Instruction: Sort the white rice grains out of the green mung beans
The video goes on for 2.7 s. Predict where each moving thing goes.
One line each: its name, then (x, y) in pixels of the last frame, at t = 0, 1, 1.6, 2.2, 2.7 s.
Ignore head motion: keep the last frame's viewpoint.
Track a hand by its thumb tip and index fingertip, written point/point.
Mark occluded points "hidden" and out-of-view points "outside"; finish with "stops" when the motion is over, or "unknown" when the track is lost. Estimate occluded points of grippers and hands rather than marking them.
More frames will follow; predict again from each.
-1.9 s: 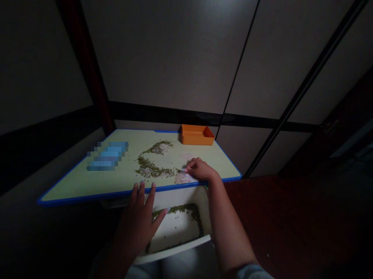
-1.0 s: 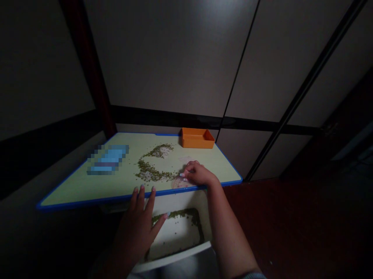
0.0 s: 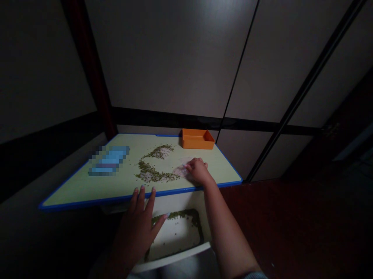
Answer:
clear plastic scraper card: (181, 171) (186, 168) (187, 175) (188, 173) (188, 167)
right hand: (185, 166)/(187, 170) (189, 164)/(190, 168) (190, 169)/(191, 174) (191, 168)/(192, 173) (195, 162)/(193, 166)

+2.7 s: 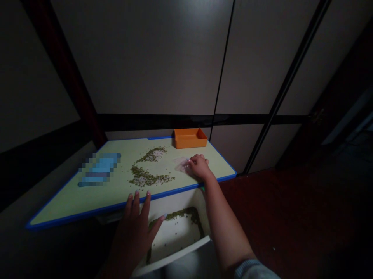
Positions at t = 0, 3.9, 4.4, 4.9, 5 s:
clear plastic scraper card: (183, 167) (182, 173) (180, 179) (183, 174) (181, 173)
right hand: (189, 161)/(188, 165) (186, 166)/(187, 173) (182, 170)/(188, 177) (187, 166)/(188, 172) (187, 166)/(187, 171)

